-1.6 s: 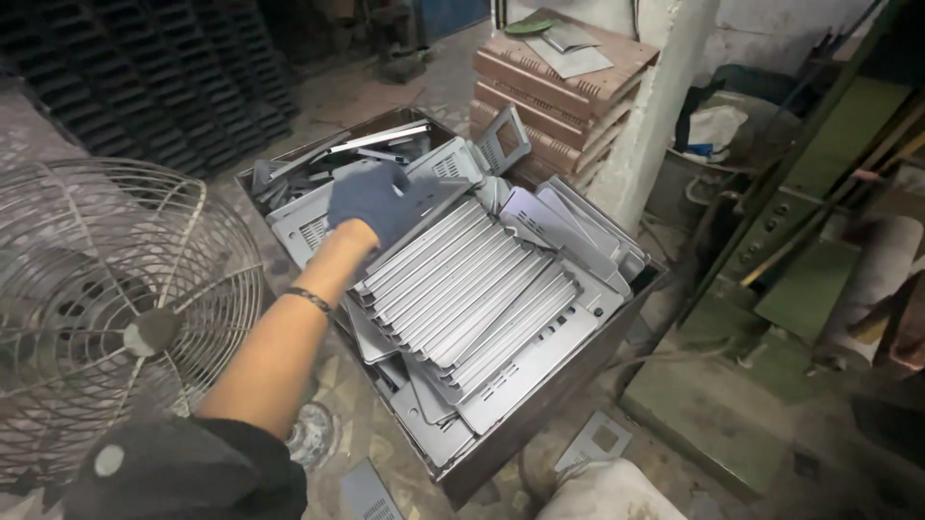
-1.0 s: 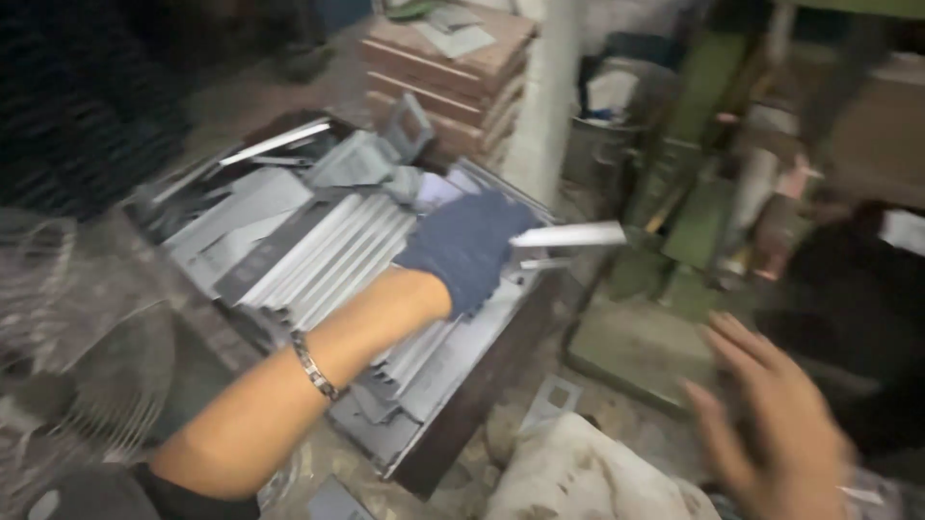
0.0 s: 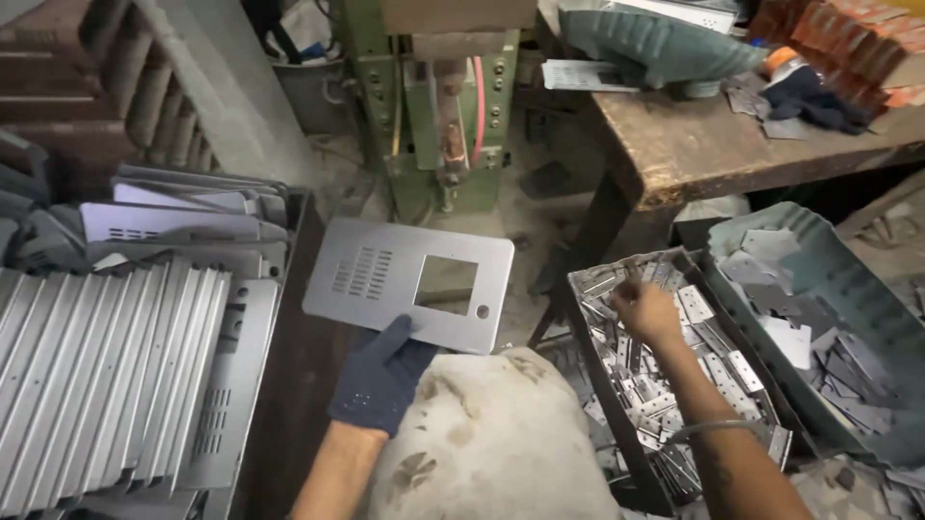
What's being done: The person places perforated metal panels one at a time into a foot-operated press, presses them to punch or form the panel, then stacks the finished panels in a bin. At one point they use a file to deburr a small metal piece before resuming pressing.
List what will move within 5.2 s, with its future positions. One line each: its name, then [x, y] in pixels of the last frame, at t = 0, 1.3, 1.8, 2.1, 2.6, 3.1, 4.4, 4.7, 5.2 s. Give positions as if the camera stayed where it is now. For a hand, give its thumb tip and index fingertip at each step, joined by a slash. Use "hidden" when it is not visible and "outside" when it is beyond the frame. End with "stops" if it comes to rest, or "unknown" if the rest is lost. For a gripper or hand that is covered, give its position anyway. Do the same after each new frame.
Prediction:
vented metal panel with square cutout: [409, 283] [410, 278] [404, 278] [410, 285] [415, 275] [426, 273] [404, 238] [407, 217] [401, 151]
small metal hinge: hidden [552, 254] [528, 253] [496, 268] [471, 283] [465, 302] [449, 259] [452, 237] [456, 162]
left hand: [404, 325]/[396, 294] [413, 323]/[412, 289] [410, 321]/[409, 293] [416, 324]/[418, 293] [425, 320]/[427, 293] [426, 318]/[428, 290] [398, 284]/[398, 249] [396, 264]/[397, 228] [402, 198]/[397, 176]
right hand: [609, 296]/[617, 290] [553, 255]/[555, 231] [526, 247]/[524, 220] [500, 263]/[489, 236] [489, 288]/[475, 251] [482, 311]/[467, 271] [498, 287]/[493, 277] [504, 266]/[499, 255] [516, 184]/[513, 184]

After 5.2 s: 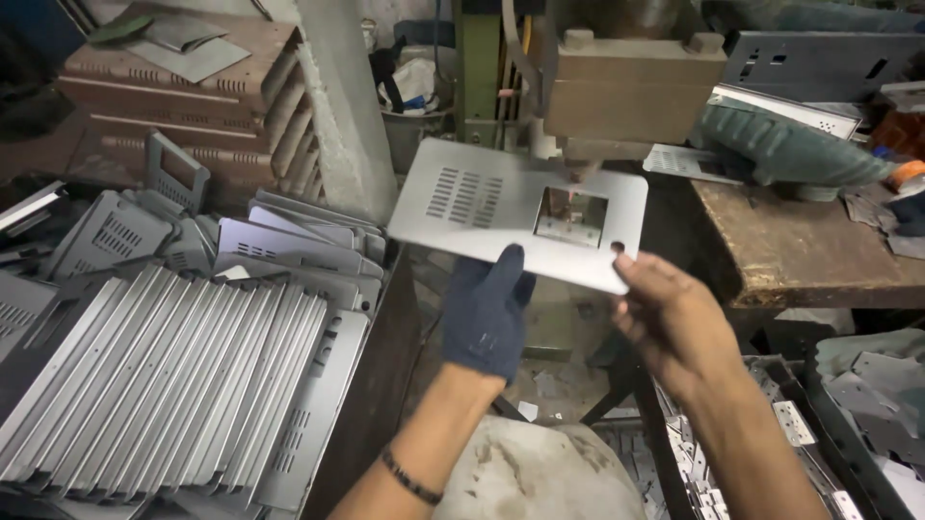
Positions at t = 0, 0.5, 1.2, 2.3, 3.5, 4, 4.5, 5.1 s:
vented metal panel with square cutout: [517, 214] [521, 174] [519, 180] [530, 171] [533, 185] [521, 162] [496, 178] [498, 180]
small metal hinge: [568, 231] [573, 186] hidden hidden [583, 192] [564, 190] [544, 188] hidden
left hand: [512, 256]/[508, 234] [526, 196]/[522, 187] [526, 202]/[523, 196] [468, 201]/[467, 183] [463, 203]/[457, 193] [448, 175]/[447, 162] [423, 196]/[424, 185] [424, 193]/[425, 183]
right hand: [626, 260]/[621, 259] [629, 192]/[624, 203] [630, 193]/[628, 197] [646, 183]/[645, 189] [646, 195]/[641, 201] [642, 184]/[640, 191] [605, 193]/[597, 198] [610, 197]/[600, 204]

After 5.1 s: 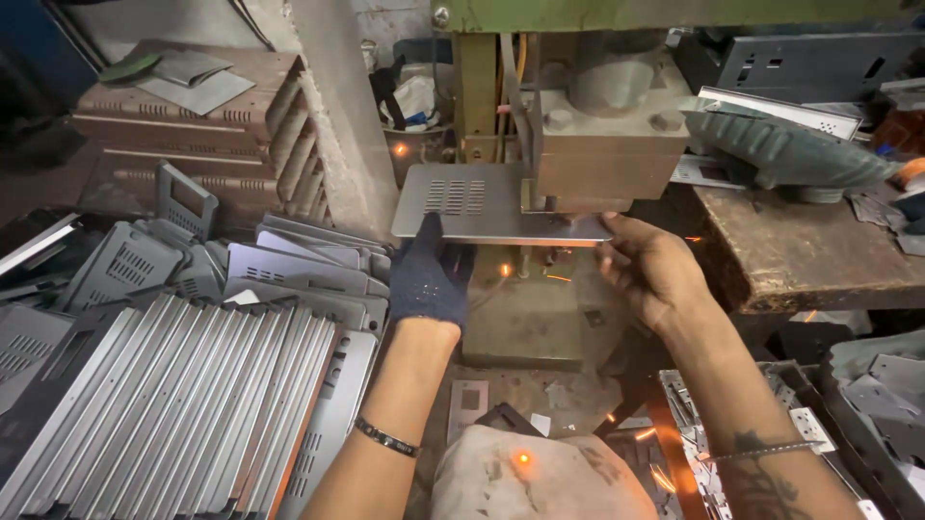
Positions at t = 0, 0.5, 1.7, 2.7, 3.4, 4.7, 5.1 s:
vented metal panel with square cutout: [503, 204] [501, 190] [750, 418] [751, 366] [678, 371] [642, 372] [641, 371]
small metal hinge: hidden hidden [688, 438] [702, 404] [644, 409] [600, 396] [599, 395]
small square metal cover plate: hidden hidden hidden outside [679, 439] [633, 418] [630, 416]
left hand: [430, 219]/[431, 209] [438, 225]/[441, 211] [651, 442]/[653, 435] [670, 429]/[673, 402] [611, 437]/[620, 407] [590, 425]/[589, 408] [589, 425]/[588, 406]
right hand: [616, 216]/[606, 223] [671, 259]/[648, 272] [827, 391]/[802, 371] [917, 401]/outside [678, 421]/[676, 385] [671, 409]/[674, 394] [671, 407]/[674, 395]

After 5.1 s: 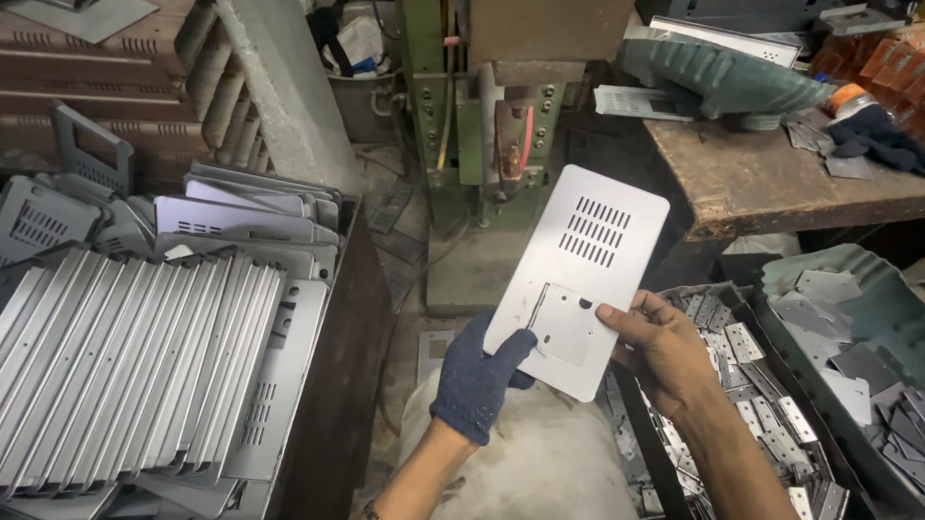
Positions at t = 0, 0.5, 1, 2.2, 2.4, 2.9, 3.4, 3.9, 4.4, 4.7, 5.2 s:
vented metal panel with square cutout: [577, 280] [577, 279] [573, 271] [547, 142] [529, 134] [529, 139] [529, 131] [530, 114] [529, 125] [525, 133] [534, 125]
small metal hinge: [538, 308] [538, 305] [533, 300] [520, 155] [503, 148] [506, 149] [506, 143] [505, 124] [502, 137] hidden hidden
small square metal cover plate: [567, 324] [567, 322] [564, 316] [554, 169] [535, 157] [539, 157] [541, 149] [542, 131] [533, 144] [535, 146] [541, 134]
left hand: [527, 335]/[527, 319] [526, 332]/[525, 314] [524, 329]/[525, 314] [516, 182]/[518, 183] [502, 173]/[504, 178] [505, 171]/[508, 184] [504, 167]/[505, 168] [499, 148]/[495, 137] [490, 160]/[483, 150] [493, 163]/[486, 155] [468, 153]/[474, 150]
right hand: [604, 312]/[608, 302] [605, 311]/[607, 300] [601, 302]/[603, 291] [595, 151]/[591, 143] [572, 136]/[563, 134] [572, 134]/[562, 132] [570, 127]/[560, 125] [577, 110]/[572, 105] [571, 124]/[563, 122] [571, 126]/[559, 125] [577, 117]/[572, 114]

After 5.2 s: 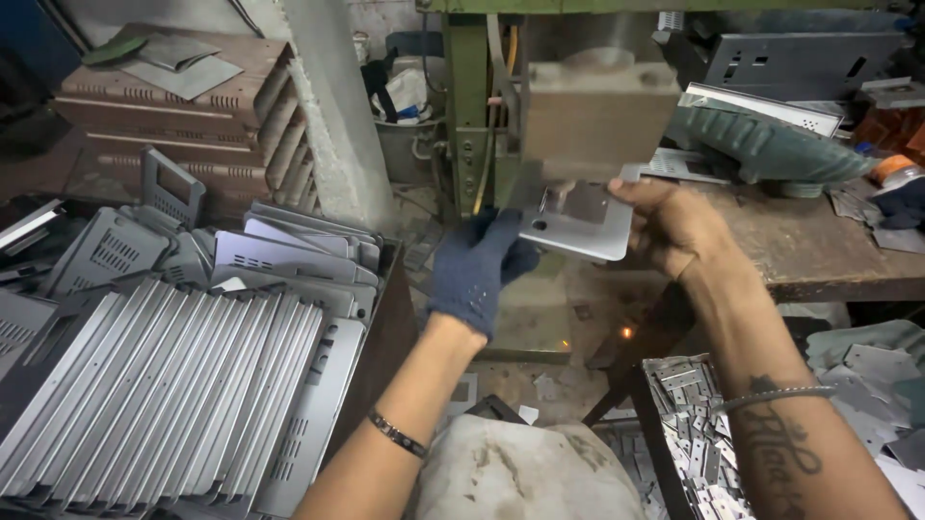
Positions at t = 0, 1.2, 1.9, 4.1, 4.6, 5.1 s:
vented metal panel with square cutout: [575, 194] [576, 202] [620, 217] hidden hidden hidden
small square metal cover plate: [581, 202] [582, 211] [605, 247] hidden hidden hidden
vented metal panel with square cutout: hidden hidden hidden outside [420, 341] [523, 343]
left hand: [511, 217]/[517, 214] [513, 213]/[520, 213] [529, 260]/[532, 242] [52, 319]/[16, 292] [429, 408]/[466, 391] [499, 417]/[501, 389]
right hand: [617, 187]/[611, 183] [618, 190]/[614, 183] [651, 238]/[656, 228] unknown

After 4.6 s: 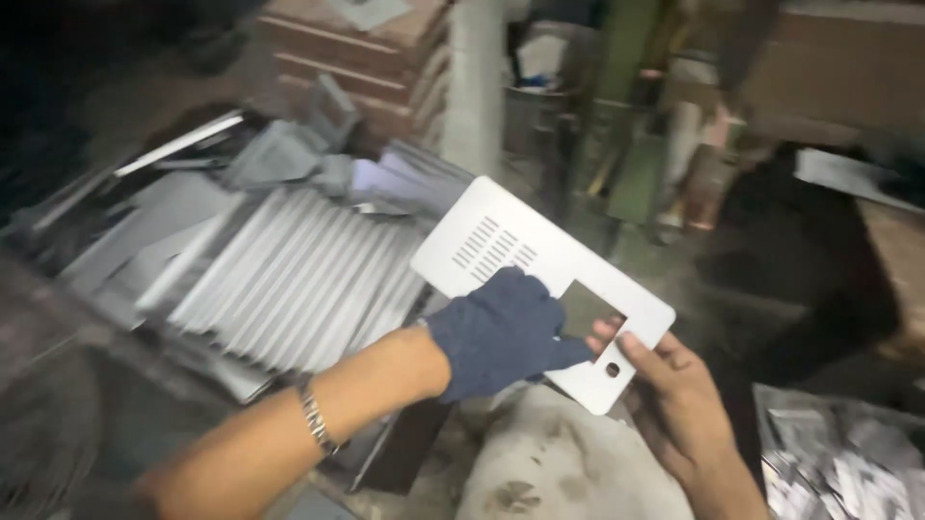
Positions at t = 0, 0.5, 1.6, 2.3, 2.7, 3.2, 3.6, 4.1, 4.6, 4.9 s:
vented metal panel with square cutout: [542, 292] [639, 323] [603, 350] [612, 334] [618, 331] [623, 334] [613, 319] [611, 302] [610, 283] [625, 257]
small metal hinge: hidden hidden [820, 437] [703, 368] [662, 376] [658, 380] [652, 359] [656, 341] [660, 321] [680, 291]
left hand: [544, 352]/[582, 348] [597, 387]/[604, 362] [589, 397]/[605, 375] [605, 384]/[617, 364] [607, 382]/[621, 361] [610, 381]/[624, 364] [598, 357]/[612, 328] [604, 343]/[615, 320] [606, 324]/[609, 295] [626, 297]/[622, 266]
right hand: [634, 335]/[618, 321] [722, 374]/[712, 360] [840, 444]/[848, 453] [739, 382]/[741, 372] [679, 390]/[681, 380] [673, 400]/[674, 392] [695, 400]/[682, 390] [708, 384]/[701, 378] [713, 359]/[700, 355] [738, 327]/[725, 321]

